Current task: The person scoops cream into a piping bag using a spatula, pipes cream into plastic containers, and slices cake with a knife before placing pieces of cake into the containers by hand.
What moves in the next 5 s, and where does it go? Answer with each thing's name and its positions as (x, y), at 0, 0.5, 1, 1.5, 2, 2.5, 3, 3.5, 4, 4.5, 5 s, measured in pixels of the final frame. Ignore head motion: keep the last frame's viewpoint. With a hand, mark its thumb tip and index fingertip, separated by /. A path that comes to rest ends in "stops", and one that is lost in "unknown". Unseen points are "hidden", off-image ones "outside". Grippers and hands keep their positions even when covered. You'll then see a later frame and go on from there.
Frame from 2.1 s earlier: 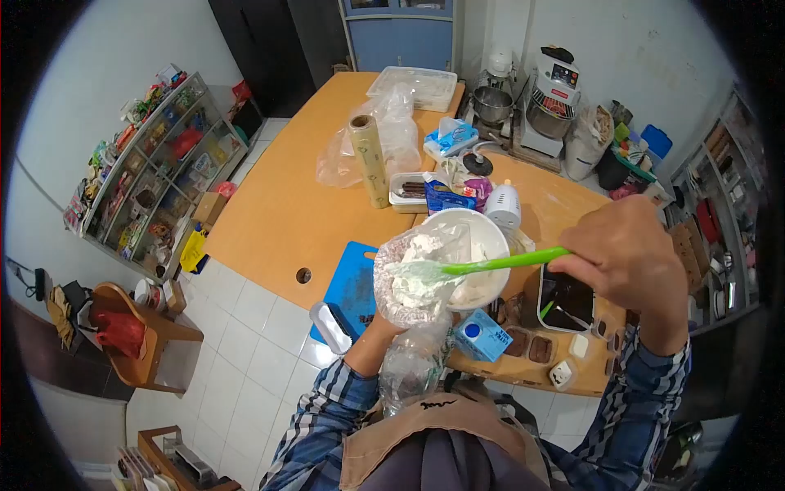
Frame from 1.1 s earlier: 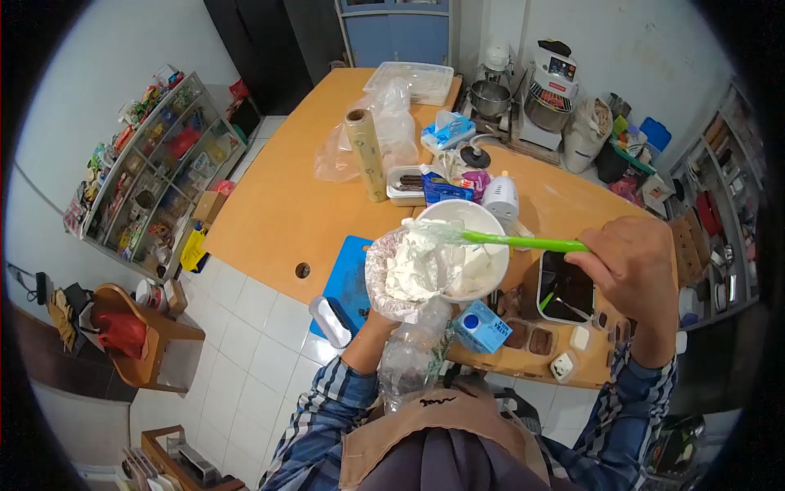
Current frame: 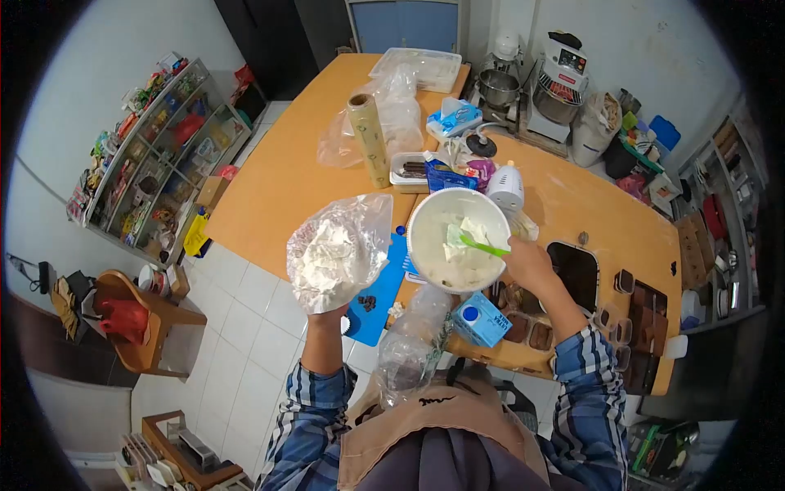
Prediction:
green spatula: (476, 244) (494, 250) (501, 254) stops
clear piping bag with cream: (334, 254) (326, 329) (510, 364) (523, 382) (529, 390) (522, 405) (528, 395) (551, 418) (556, 419) (573, 407) (558, 385)
left hand: (309, 287)/(314, 237) (304, 389)/(281, 324) (459, 366)/(489, 329) (497, 380)/(508, 348) (524, 420)/(527, 370) (517, 429)/(520, 380) (529, 427)/(526, 369) (545, 447)/(558, 391) (535, 438)/(548, 383) (551, 459)/(567, 382) (557, 417)/(554, 361)
right hand: (506, 258)/(513, 251) (538, 267)/(540, 239) (570, 379)/(553, 373) (577, 395)/(571, 398) (583, 438)/(595, 422) (559, 446)/(560, 442) (595, 418)/(610, 390) (601, 392)/(578, 376) (624, 400)/(609, 390) (567, 448)/(576, 387) (597, 399)/(587, 349)

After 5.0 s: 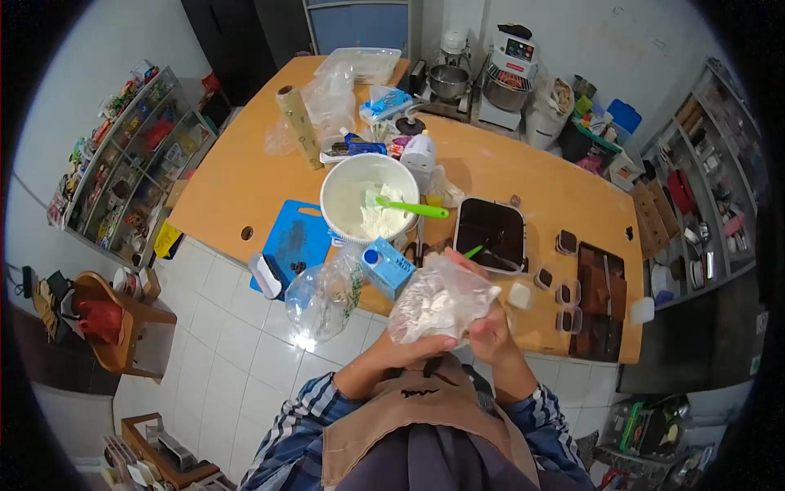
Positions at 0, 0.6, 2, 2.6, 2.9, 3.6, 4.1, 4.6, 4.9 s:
clear piping bag with cream: (438, 303) (315, 274) (329, 270) (379, 234) (400, 246) (420, 300) (425, 299) (416, 278) (338, 260)
left hand: (451, 346)/(443, 286) (337, 290)/(313, 268) (364, 277)/(342, 268) (420, 256)/(376, 220) (437, 278)/(399, 231) (442, 347)/(430, 291) (444, 341)/(436, 290) (432, 320)/(419, 273) (362, 306)/(333, 262)
right hand: (476, 310)/(462, 260) (455, 191)/(444, 176) (455, 193)/(454, 192) (482, 120)/(478, 101) (471, 255)/(458, 241) (466, 320)/(466, 315) (464, 341)/(456, 331) (481, 310)/(468, 291) (479, 177)/(477, 166)

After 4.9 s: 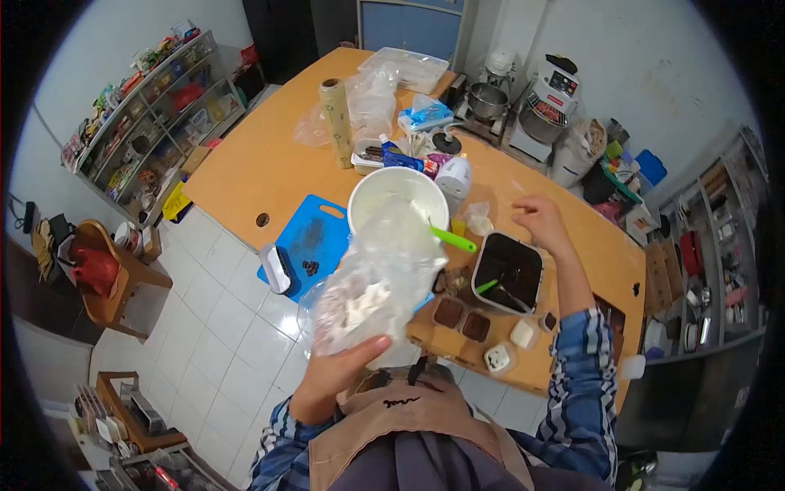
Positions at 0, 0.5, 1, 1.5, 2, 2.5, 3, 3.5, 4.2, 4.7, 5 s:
clear piping bag with cream: (370, 290) (330, 276) (346, 269) (356, 279) (428, 319) (475, 356) (478, 374) (487, 358) (545, 353) (542, 374) (524, 394)
left hand: (389, 341)/(364, 289) (358, 321)/(342, 302) (376, 302)/(355, 289) (383, 321)/(351, 292) (438, 370)/(423, 315) (431, 394)/(432, 376) (422, 398)/(412, 391) (479, 388)/(481, 344) (550, 360)/(550, 344) (538, 381)/(546, 362) (529, 404)/(541, 374)
right hand: (515, 219)/(515, 207) (478, 227)/(476, 220) (478, 221)/(481, 219) (487, 189)/(492, 172) (436, 375)/(430, 317) (468, 383)/(486, 339) (457, 390)/(481, 358) (509, 377)/(508, 344) (566, 356)/(560, 337) (549, 376)/(544, 358) (523, 390)/(520, 378)

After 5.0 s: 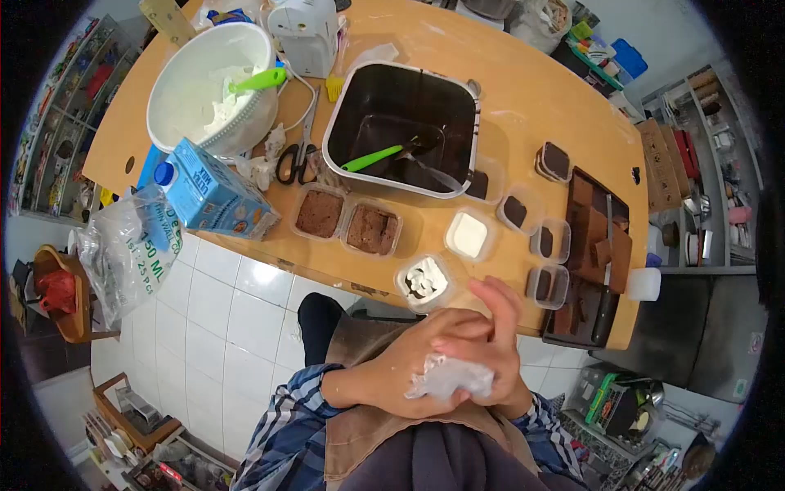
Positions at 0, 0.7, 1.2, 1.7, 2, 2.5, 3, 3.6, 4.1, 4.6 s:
clear piping bag with cream: (449, 378) (418, 366) (418, 380) (427, 361) (437, 365) (423, 348) (414, 346) (394, 339) (356, 349) (354, 341)
left hand: (464, 397)/(490, 330) (430, 378)/(440, 357) (417, 354)/(425, 360) (437, 362)/(439, 352) (444, 371)/(449, 355) (432, 346)/(430, 338) (427, 346)/(422, 335) (404, 336)/(400, 331) (362, 334)/(357, 332) (360, 335)/(355, 331)
right hand: (447, 366)/(433, 344) (472, 381)/(487, 326) (502, 380)/(495, 360) (435, 372)/(438, 353) (446, 365)/(445, 351) (436, 372)/(439, 355) (415, 381)/(418, 353) (430, 394)/(434, 370) (427, 318)/(432, 297) (422, 318)/(437, 294)

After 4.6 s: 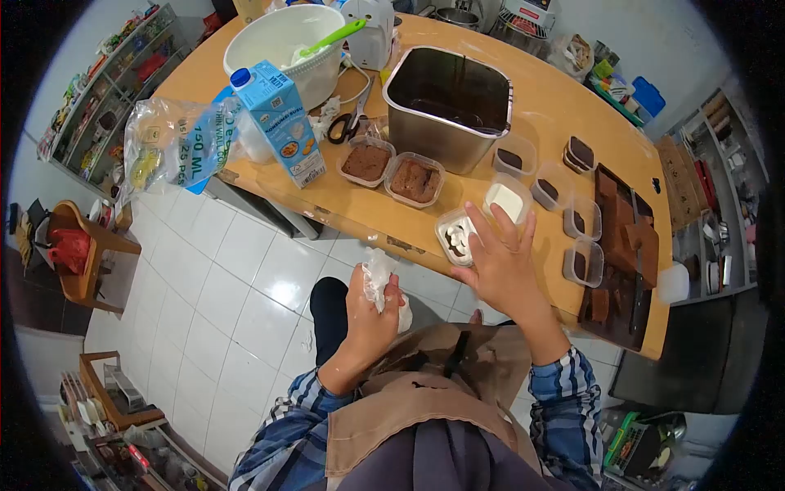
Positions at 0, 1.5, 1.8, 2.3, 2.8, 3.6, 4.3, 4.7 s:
clear piping bag with cream: (384, 288) (343, 278) (314, 274) (296, 282) (303, 282) (431, 287) (481, 298) (495, 295)
left hand: (392, 283)/(387, 276) (349, 263)/(345, 259) (321, 261)/(318, 256) (303, 271)/(300, 266) (308, 269)/(305, 267) (452, 289)/(450, 273) (474, 324)/(484, 300) (475, 328)/(490, 311)
right hand: (460, 274)/(477, 245) (476, 224)/(460, 197) (345, 139)/(336, 132) (309, 131)/(305, 117) (326, 129)/(316, 109) (471, 307)/(477, 256) (483, 297)/(477, 286) (465, 322)/(478, 274)

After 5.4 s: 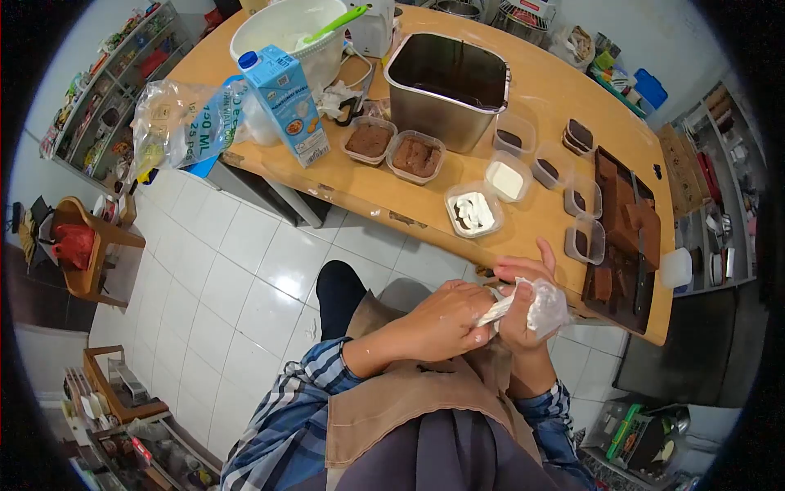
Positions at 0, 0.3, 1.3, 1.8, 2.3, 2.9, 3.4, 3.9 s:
clear piping bag with cream: (513, 309) (514, 306) (501, 305) (509, 305) (496, 306) (363, 259) (331, 250) (354, 254)
left hand: (481, 330)/(487, 319) (504, 313)/(511, 314) (494, 293)/(514, 298) (498, 299)/(503, 304) (478, 307)/(474, 315) (345, 261)/(365, 272) (316, 255)/(335, 264) (343, 259)/(358, 264)
right hand: (514, 280)/(503, 278) (514, 283)/(492, 275) (497, 290)/(489, 278) (499, 285)/(493, 278) (497, 282)/(489, 277) (539, 239)/(534, 226) (520, 243)/(511, 224) (509, 257)/(497, 213)

